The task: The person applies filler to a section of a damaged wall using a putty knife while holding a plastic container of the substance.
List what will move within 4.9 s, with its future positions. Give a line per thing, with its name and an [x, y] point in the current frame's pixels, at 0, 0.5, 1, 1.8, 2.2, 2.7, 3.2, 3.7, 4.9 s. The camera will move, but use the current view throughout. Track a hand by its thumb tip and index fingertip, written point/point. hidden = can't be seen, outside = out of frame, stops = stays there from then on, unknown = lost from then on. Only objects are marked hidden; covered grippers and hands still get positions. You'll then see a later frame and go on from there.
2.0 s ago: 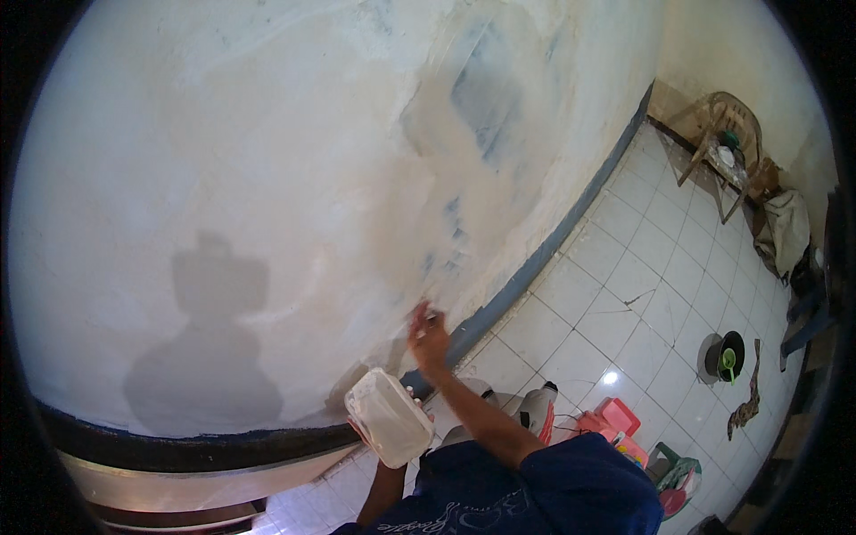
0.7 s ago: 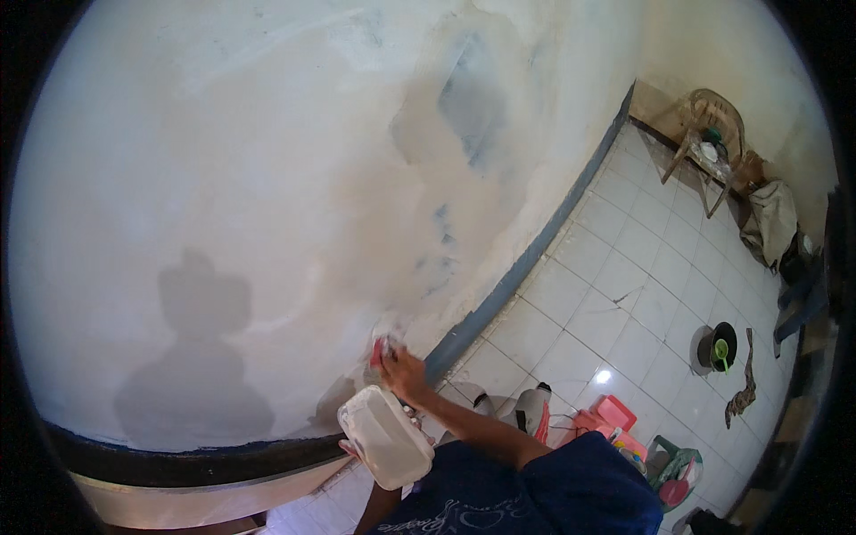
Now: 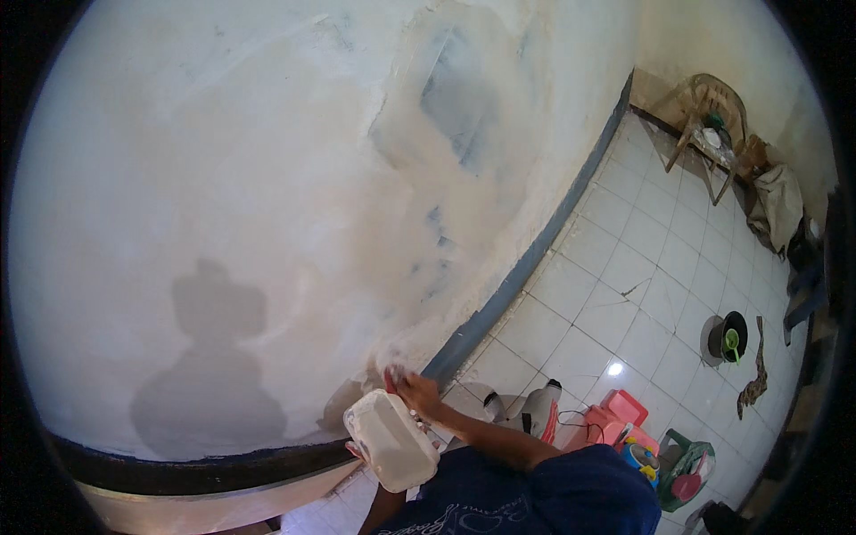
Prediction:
red putty knife: [393, 370] [474, 268] [420, 343] [410, 342] [472, 271] [404, 355] [441, 251] [474, 293] [422, 366]
right hand: [395, 391]/[391, 375] [468, 283]/[471, 265] [418, 364]/[416, 347] [410, 363]/[408, 349] [464, 287]/[465, 268] [405, 377]/[400, 360] [440, 277]/[434, 255] [468, 305]/[463, 284] [419, 381]/[418, 371]

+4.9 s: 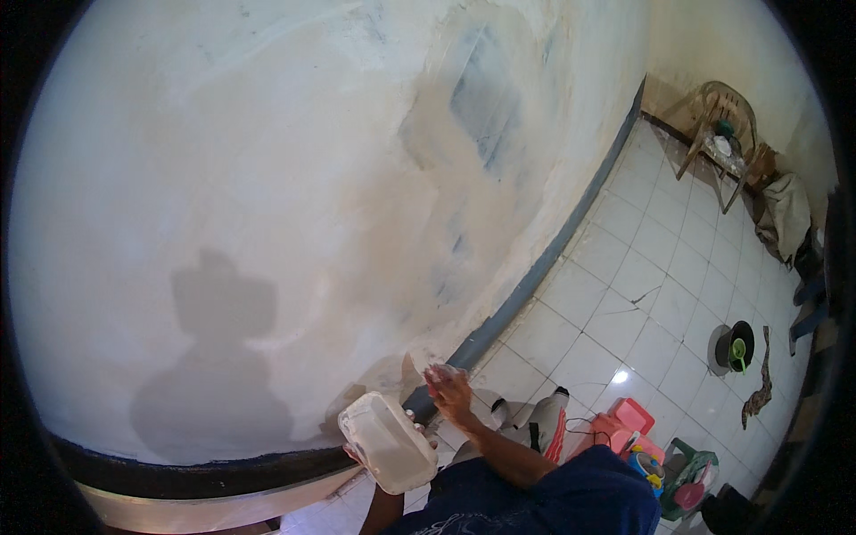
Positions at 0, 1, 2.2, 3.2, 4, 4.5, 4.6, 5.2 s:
red putty knife: [431, 368] [470, 324] [490, 332] [413, 363] [450, 352] [478, 308] [463, 313] [473, 318]
right hand: [427, 383]/[427, 373] [463, 337]/[469, 320] [503, 328]/[497, 337] [418, 367]/[421, 364] [448, 365]/[452, 348] [475, 306]/[473, 313] [467, 317]/[465, 323] [471, 329]/[471, 320]

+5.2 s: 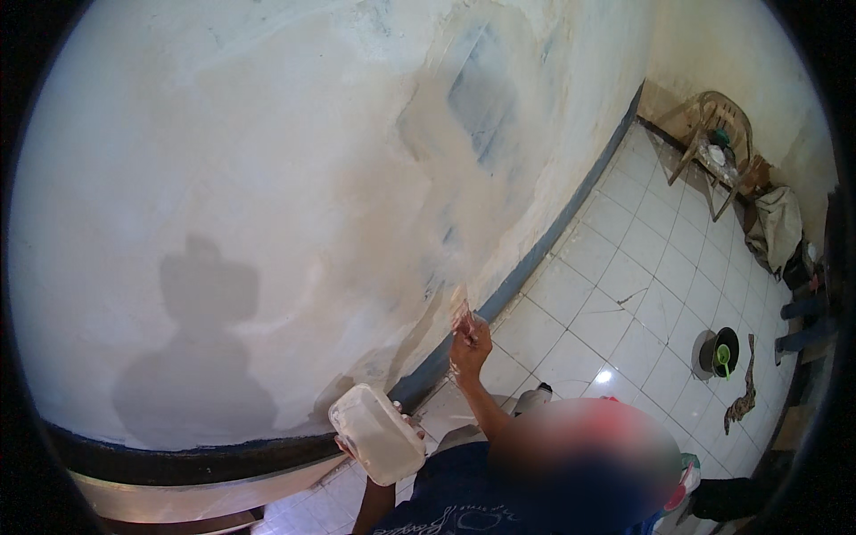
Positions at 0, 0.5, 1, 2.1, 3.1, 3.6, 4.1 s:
red putty knife: [461, 314] [435, 356] [414, 341] [466, 297] [438, 324] [474, 292] [451, 355]
right hand: [459, 325]/[460, 316] [430, 363]/[427, 349] [409, 359]/[408, 345] [461, 306]/[464, 292] [434, 339]/[433, 322] [463, 312]/[467, 296] [440, 363]/[441, 349]

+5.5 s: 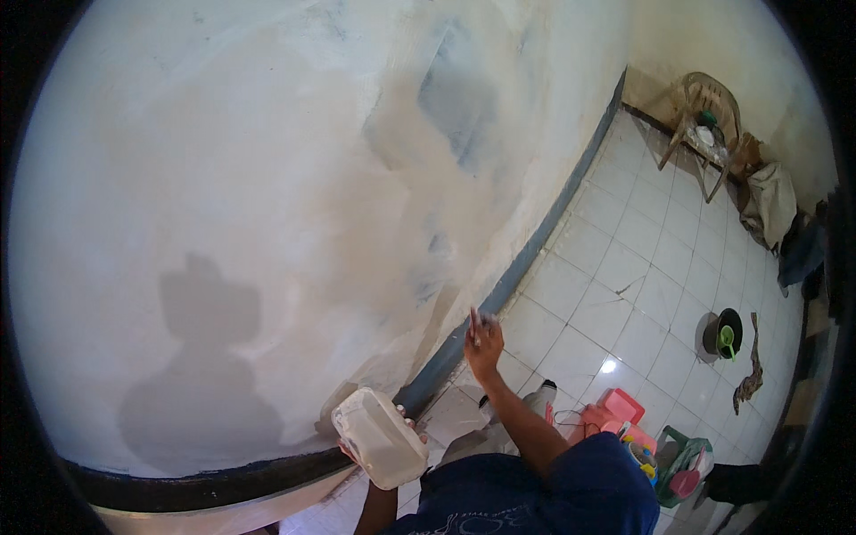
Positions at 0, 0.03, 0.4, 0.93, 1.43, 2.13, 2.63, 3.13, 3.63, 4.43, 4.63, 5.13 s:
white plastic container of filler: [380, 437] [381, 437] [380, 440] [380, 439] [378, 439] [380, 438] [376, 438] [377, 440] [378, 440] [427, 401] [460, 374] [504, 332]
red putty knife: [479, 318] [477, 307] [429, 333] [468, 274] [465, 325] [469, 315] [415, 364] [403, 365] [466, 286] [551, 337] [557, 312] [575, 239]
left hand: [329, 447]/[386, 407] [330, 446]/[386, 407] [331, 447]/[378, 406] [331, 450]/[382, 408] [332, 445]/[376, 405] [333, 446]/[385, 409] [329, 445]/[373, 407] [334, 448]/[378, 409] [330, 443]/[377, 405] [377, 393]/[433, 365] [408, 373]/[461, 338] [456, 337]/[486, 300]
right hand: [471, 333]/[472, 312] [473, 321]/[474, 299] [429, 351]/[425, 334] [462, 291]/[462, 273] [455, 335]/[453, 318] [457, 323]/[463, 304] [415, 381]/[411, 363] [401, 382]/[395, 370] [461, 303]/[462, 288] [563, 338]/[559, 337] [571, 316]/[565, 312] [593, 224]/[588, 228]

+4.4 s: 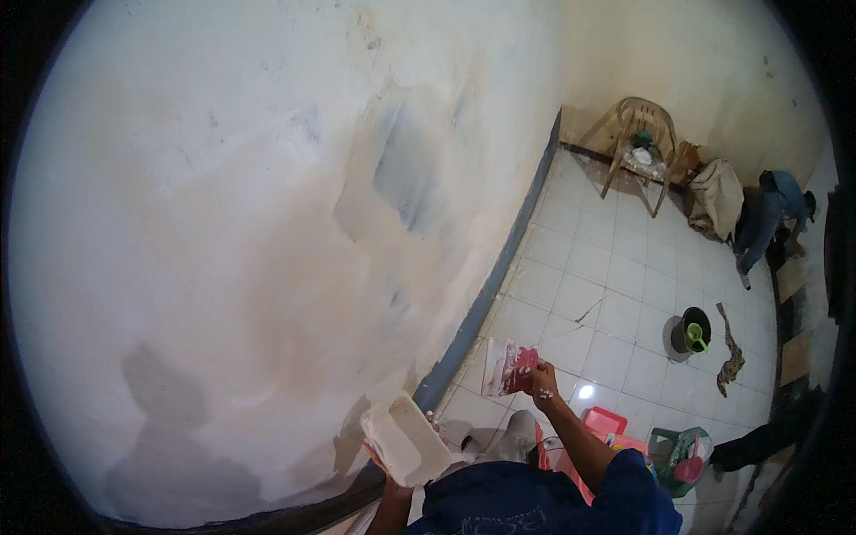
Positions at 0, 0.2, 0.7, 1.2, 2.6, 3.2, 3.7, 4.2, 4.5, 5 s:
white plastic container of filler: [405, 440] [431, 411] [464, 369] [519, 296] [520, 272] [509, 270] [498, 278] stops
red putty knife: [510, 368] [508, 344] [514, 279] [527, 262] [518, 247] [518, 247] [525, 252] [526, 256] stops
left hand: [358, 438]/[405, 407] [383, 415]/[426, 380] [422, 379]/[444, 344] [484, 299]/[501, 273] [490, 281]/[504, 262] [477, 275]/[490, 262] [463, 285]/[480, 260] [473, 281]/[492, 262] [470, 284]/[489, 262] [465, 281]/[484, 255]
right hand: [521, 367]/[517, 367] [522, 345]/[516, 343] [528, 263]/[525, 267] [530, 262]/[533, 254] [512, 242]/[512, 237] [512, 245]/[517, 245] [521, 240]/[518, 242] [526, 244]/[523, 247] [525, 245]/[524, 251] [530, 238]/[531, 248]

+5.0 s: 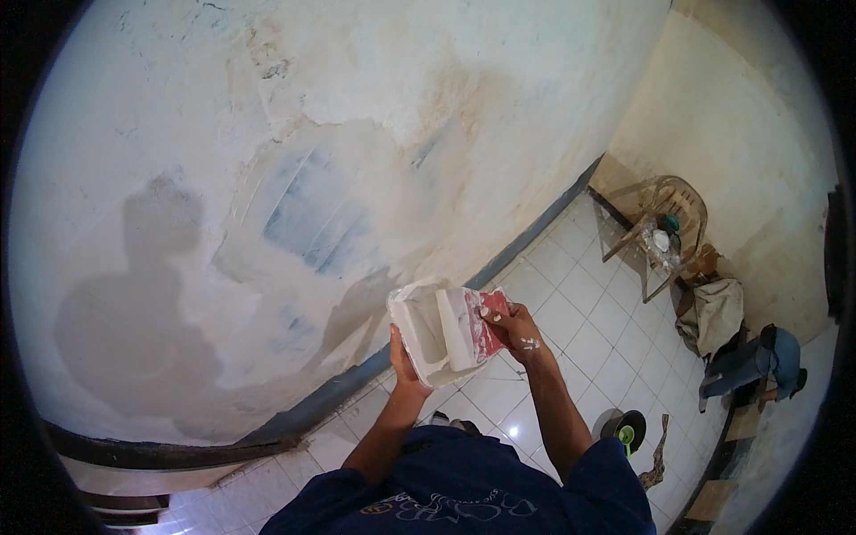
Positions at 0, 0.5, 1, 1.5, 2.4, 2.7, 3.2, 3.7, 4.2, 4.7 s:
white plastic container of filler: [436, 332] [445, 336] [449, 334] [444, 333] [456, 332] [448, 334] [383, 363] [367, 373] [363, 371] [357, 371]
red putty knife: [479, 325] [484, 325] [480, 326] [485, 323] [463, 324] [462, 325] [463, 236] [423, 197] [460, 162] [461, 157]
left hand: [390, 323]/[427, 300] [401, 326]/[435, 306] [405, 325]/[441, 307] [400, 324]/[432, 305] [406, 317]/[450, 303] [401, 320]/[441, 306] [342, 357]/[370, 334] [326, 371]/[358, 347] [321, 366]/[352, 345] [317, 368]/[347, 346]
right hand: [487, 305]/[484, 314] [487, 321]/[485, 324] [487, 334]/[494, 329] [493, 326]/[494, 325] [469, 319]/[473, 326] [472, 314]/[468, 321] [480, 246]/[474, 243] [418, 225]/[418, 211] [462, 187]/[464, 174] [452, 192]/[460, 166]

